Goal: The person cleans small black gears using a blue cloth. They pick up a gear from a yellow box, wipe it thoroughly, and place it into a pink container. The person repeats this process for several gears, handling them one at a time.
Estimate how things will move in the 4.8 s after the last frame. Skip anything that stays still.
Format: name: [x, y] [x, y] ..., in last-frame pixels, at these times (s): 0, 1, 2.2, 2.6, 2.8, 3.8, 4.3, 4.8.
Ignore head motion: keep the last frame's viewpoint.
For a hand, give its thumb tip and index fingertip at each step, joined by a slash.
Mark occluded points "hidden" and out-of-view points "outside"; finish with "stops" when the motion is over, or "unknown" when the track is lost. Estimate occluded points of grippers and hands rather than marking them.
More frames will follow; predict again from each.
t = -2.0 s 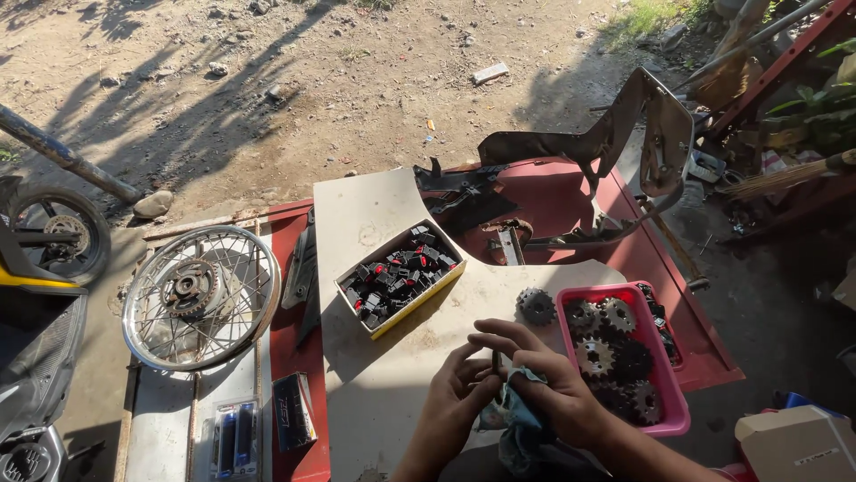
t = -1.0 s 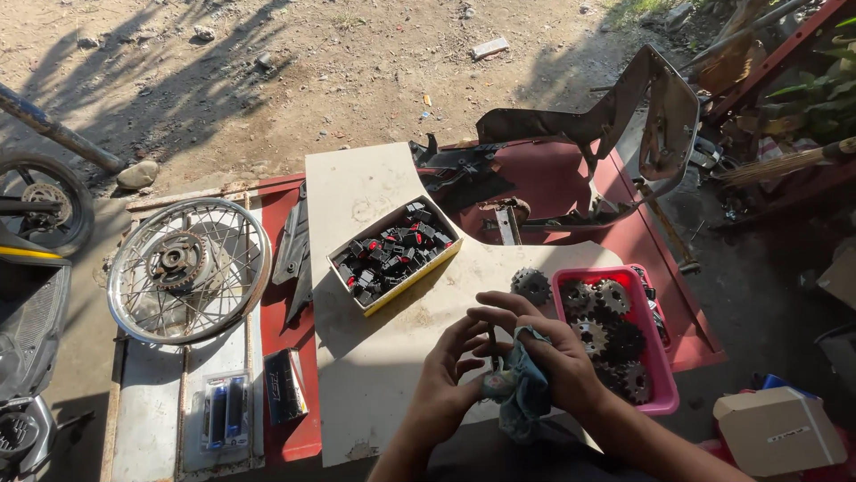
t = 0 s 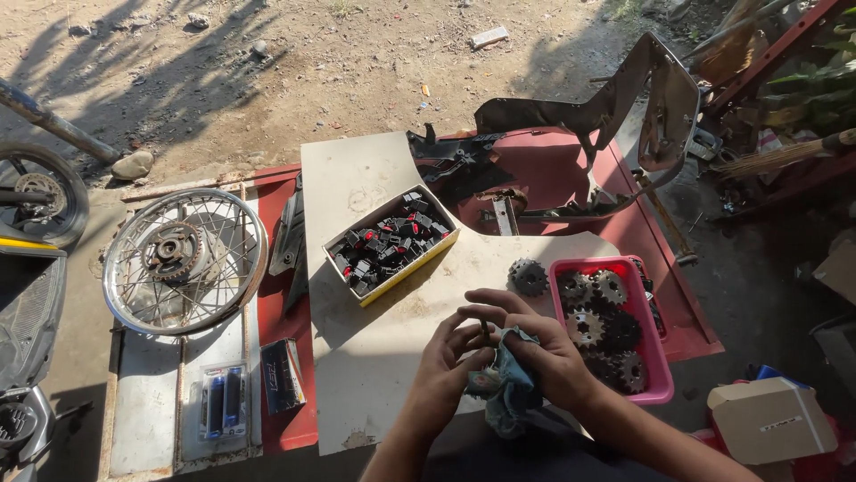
small black sprocket gear: [484, 335] [482, 336] hidden [437, 321] [445, 316] [459, 330] stops
blue cloth: [504, 384] [504, 386] [438, 321] [449, 337] [457, 348] [478, 337] [502, 371] [478, 340]
left hand: [489, 355]/[478, 309] [486, 346]/[480, 313] [449, 344]/[453, 324] [437, 337]/[451, 314] [456, 337]/[462, 303] [470, 361]/[469, 312] [460, 356]/[443, 302] [450, 349]/[462, 310]
right hand: [505, 333]/[491, 353] [499, 337]/[474, 343] [449, 356]/[437, 303] [463, 340]/[436, 318] [478, 329]/[447, 304] [492, 326]/[479, 314] [491, 359]/[481, 358] [486, 340]/[456, 313]

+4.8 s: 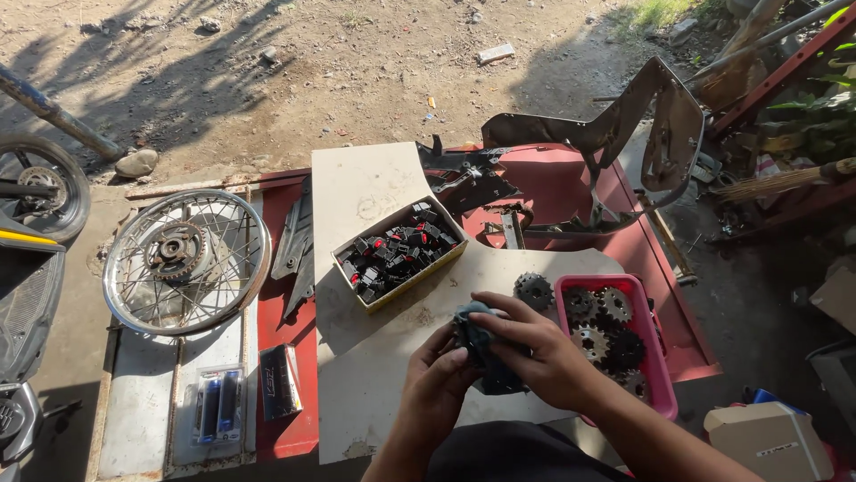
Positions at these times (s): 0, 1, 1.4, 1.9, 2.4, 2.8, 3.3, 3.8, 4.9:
small black sprocket gear: [461, 335] [455, 339] [467, 331] [472, 335] [458, 329] [488, 348] [507, 371] [509, 367] [442, 320]
blue cloth: [488, 348] [484, 350] [493, 347] [491, 355] [498, 359] [522, 361] [537, 367] [529, 367] [462, 336]
left hand: [458, 357]/[470, 318] [464, 358]/[467, 314] [467, 353]/[476, 316] [466, 352]/[482, 322] [443, 342]/[459, 316] [465, 351]/[483, 340] [494, 368]/[507, 341] [496, 370]/[511, 348] [427, 321]/[454, 307]
right hand: [496, 349]/[466, 320] [478, 365]/[469, 339] [487, 359]/[480, 335] [489, 366]/[476, 342] [499, 370]/[488, 345] [511, 368]/[502, 341] [526, 378]/[522, 347] [524, 339]/[517, 315] [451, 338]/[448, 321]

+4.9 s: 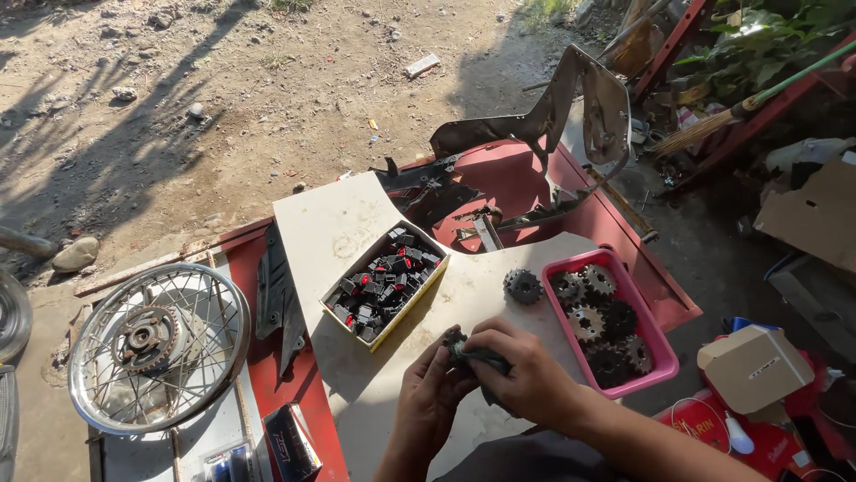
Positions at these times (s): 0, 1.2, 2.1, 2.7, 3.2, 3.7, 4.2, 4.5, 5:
small black sprocket gear: [455, 348] [524, 369] [537, 376] [528, 379] [489, 353] [485, 346] [470, 349] [471, 345] [445, 334]
blue cloth: [483, 361] [552, 355] [557, 331] [550, 332] [535, 398] [516, 357] [501, 352] [494, 358] [525, 349]
left hand: [441, 353]/[462, 332] [513, 362]/[529, 345] [545, 410]/[522, 329] [538, 415]/[524, 344] [505, 373]/[478, 331] [510, 375]/[481, 326] [458, 347]/[469, 326] [467, 353]/[464, 328] [415, 337]/[432, 315]
right hand: [472, 366]/[465, 351] [542, 356]/[533, 340] [546, 336]/[541, 319] [535, 322]/[531, 307] [531, 397]/[512, 391] [512, 368]/[499, 348] [499, 378]/[487, 358] [489, 383]/[478, 373] [523, 352]/[510, 335]

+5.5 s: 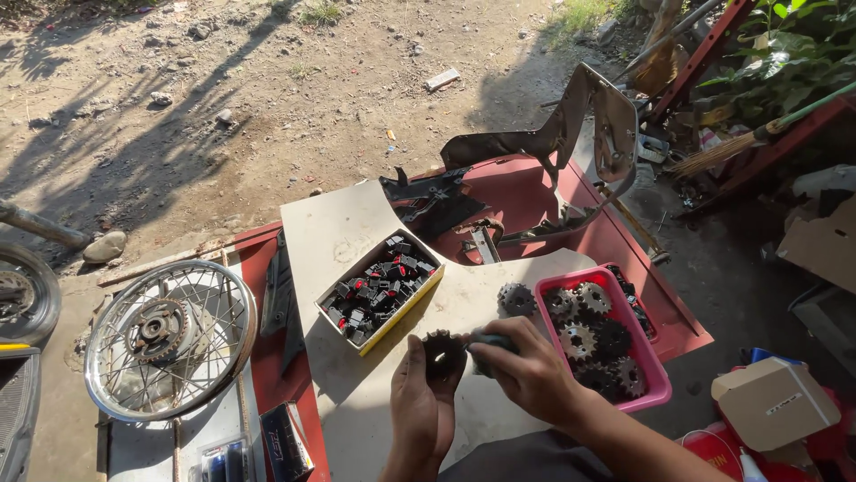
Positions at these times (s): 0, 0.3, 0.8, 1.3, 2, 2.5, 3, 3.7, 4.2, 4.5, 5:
small black sprocket gear: [441, 355] [454, 357] [456, 363] [448, 361] [463, 354] [466, 355] [465, 362] [450, 357] [440, 376] [446, 402] [442, 405]
blue cloth: [490, 349] [474, 347] [484, 343] [491, 363] [471, 361] [484, 357] [489, 349] [462, 385] [456, 393] [460, 403] [458, 403]
left hand: [407, 341]/[443, 338] [431, 347]/[463, 335] [429, 351]/[459, 336] [416, 350]/[448, 338] [442, 348]/[466, 330] [445, 345]/[488, 337] [462, 362]/[467, 336] [417, 355]/[457, 340] [434, 361]/[447, 348] [413, 348]/[463, 338] [406, 351]/[464, 336]
right hand: [485, 359]/[471, 348] [473, 364]/[460, 343] [473, 355]/[463, 335] [485, 349]/[477, 334] [463, 381]/[452, 368] [474, 347]/[474, 332] [477, 329]/[476, 312] [449, 393]/[440, 377] [451, 406]/[439, 379] [445, 403]/[433, 390] [439, 400]/[427, 397]

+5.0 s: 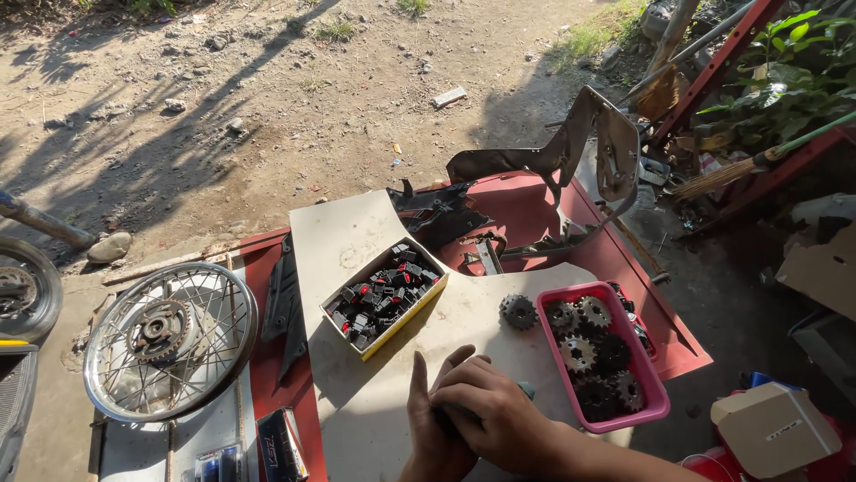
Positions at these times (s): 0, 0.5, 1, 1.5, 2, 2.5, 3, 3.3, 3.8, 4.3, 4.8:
small black sprocket gear: [448, 416] [449, 409] [448, 400] [433, 394] [455, 409] [445, 397] [438, 389] [452, 402] [447, 396] [451, 412] [452, 403]
blue cloth: [467, 412] [466, 401] [464, 403] [448, 416] [470, 397] [482, 384] [495, 371] [465, 396] [472, 418] [470, 409] [477, 402]
left hand: [415, 360]/[473, 349] [408, 360]/[470, 341] [402, 353]/[464, 331] [383, 347]/[445, 319] [418, 352]/[486, 334] [395, 345]/[463, 320] [386, 347]/[452, 321] [403, 352]/[470, 330] [402, 352]/[465, 328] [408, 357]/[474, 334] [405, 356]/[470, 333]
right hand: [448, 408]/[436, 405] [456, 396]/[445, 389] [465, 410]/[456, 396] [450, 427]/[440, 423] [453, 390]/[446, 383] [458, 388]/[452, 377] [441, 437]/[429, 429] [462, 402]/[457, 390] [451, 421]/[457, 411] [451, 409]/[458, 402] [455, 392]/[462, 379]

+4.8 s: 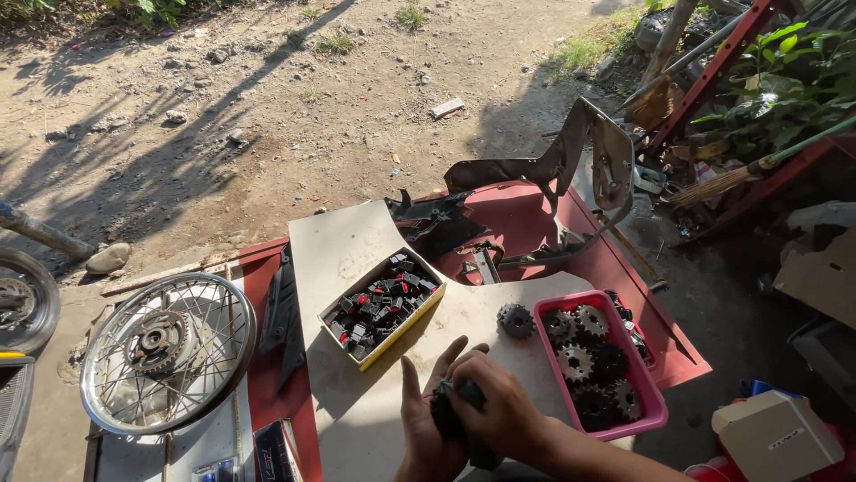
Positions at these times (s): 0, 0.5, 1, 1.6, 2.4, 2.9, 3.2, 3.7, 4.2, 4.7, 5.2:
small black sprocket gear: [448, 410] [455, 414] [490, 388] [523, 379] [483, 388] [470, 380] [479, 381] [479, 384] [488, 378] [491, 383] [497, 385]
blue cloth: [472, 408] [474, 406] [518, 394] [549, 385] [527, 387] [492, 416] [492, 417] [498, 407] [505, 405] [504, 410] [506, 416]
left hand: [401, 363]/[466, 340] [412, 363]/[472, 341] [457, 345]/[503, 328] [514, 342]/[520, 317] [469, 362]/[502, 368] [448, 358]/[483, 359] [460, 357]/[490, 357] [467, 360]/[496, 358] [493, 368]/[505, 364] [482, 364]/[501, 360] [491, 369]/[507, 365]
right hand: [451, 398]/[457, 386] [453, 407]/[461, 400] [500, 398]/[506, 392] [547, 407]/[523, 357] [491, 418]/[476, 401] [483, 398]/[473, 383] [480, 413]/[467, 394] [493, 385]/[482, 371] [496, 389]/[491, 373] [492, 396]/[488, 382] [499, 409]/[495, 393]

